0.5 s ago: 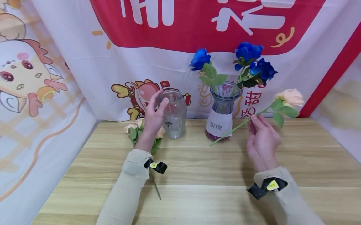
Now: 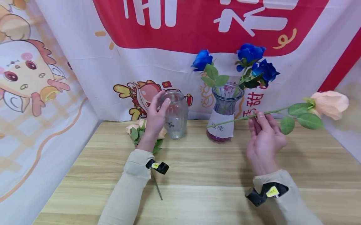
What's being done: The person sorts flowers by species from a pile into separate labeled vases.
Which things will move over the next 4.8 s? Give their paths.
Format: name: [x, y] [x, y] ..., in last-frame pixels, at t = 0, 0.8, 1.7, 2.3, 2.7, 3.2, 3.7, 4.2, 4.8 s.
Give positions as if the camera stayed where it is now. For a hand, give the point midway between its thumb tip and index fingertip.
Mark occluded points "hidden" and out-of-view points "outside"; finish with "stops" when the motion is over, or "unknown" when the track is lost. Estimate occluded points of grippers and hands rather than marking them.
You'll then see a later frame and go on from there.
large peach rose: [291, 109] [293, 116] [261, 109] [249, 100] [238, 94] [219, 81] [205, 73] [199, 72] [190, 84]
right hand: [258, 112] [258, 109] [232, 100] [215, 96] [205, 91] [194, 86] [186, 88] [181, 92] [185, 102]

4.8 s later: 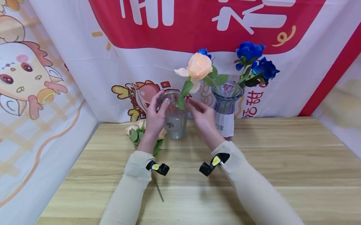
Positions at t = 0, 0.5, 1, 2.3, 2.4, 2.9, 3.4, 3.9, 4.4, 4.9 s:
small pale pink rosebud: [134, 136] [134, 136] [134, 136] [134, 136] [134, 136] [134, 136] [143, 151] [143, 149] [142, 149] [141, 147]
left hand: [164, 94] [164, 94] [164, 94] [133, 117] [132, 123] [136, 145] [141, 152] [142, 152] [142, 149] [140, 147]
right hand: [185, 101] [183, 118] stops

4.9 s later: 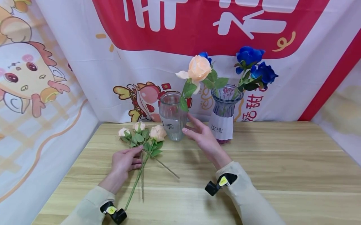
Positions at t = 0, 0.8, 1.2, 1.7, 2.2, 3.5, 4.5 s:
small pale pink rosebud: [140, 147] [138, 145] [137, 139] [135, 126] [126, 111] [104, 97] [125, 80]
left hand: [139, 148] [136, 144] [133, 138] [134, 125] [132, 113] [123, 95] [141, 86]

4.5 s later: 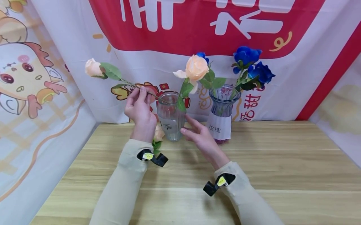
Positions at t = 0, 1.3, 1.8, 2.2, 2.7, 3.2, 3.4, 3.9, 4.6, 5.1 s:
small pale pink rosebud: [122, 80] [129, 72] [123, 72] [143, 72] [164, 81] [171, 81] stops
left hand: [139, 87] [143, 80] [138, 79] [153, 85] [162, 90] [156, 92] [149, 96] [141, 119] [135, 148] [137, 151]

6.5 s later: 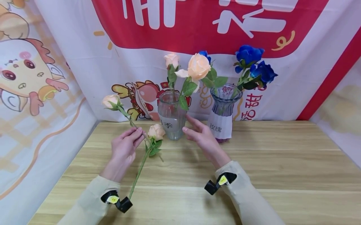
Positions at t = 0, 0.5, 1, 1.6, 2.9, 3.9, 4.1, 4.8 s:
half-open peach rose: [127, 117] [121, 111] [116, 108] [109, 103] [113, 85] [137, 70] [137, 75] [145, 74]
left hand: [138, 128] [137, 119] [134, 112] [130, 101] [138, 89] [151, 85] [151, 86] [154, 87]

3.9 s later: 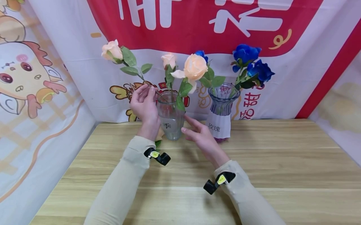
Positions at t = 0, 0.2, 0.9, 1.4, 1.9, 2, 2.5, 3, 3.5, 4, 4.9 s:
half-open peach rose: [134, 71] [135, 76] [143, 74] [156, 87] stops
full peach rose with thick stem: [158, 143] [158, 143] [158, 143] [158, 143] [158, 143] [158, 143] [158, 143] [158, 143] [146, 152] [144, 153] [129, 120]
left hand: [148, 85] [149, 87] [152, 88] [153, 91] [143, 103] [141, 107] [138, 128] [142, 145] [144, 152] [144, 154] [136, 123]

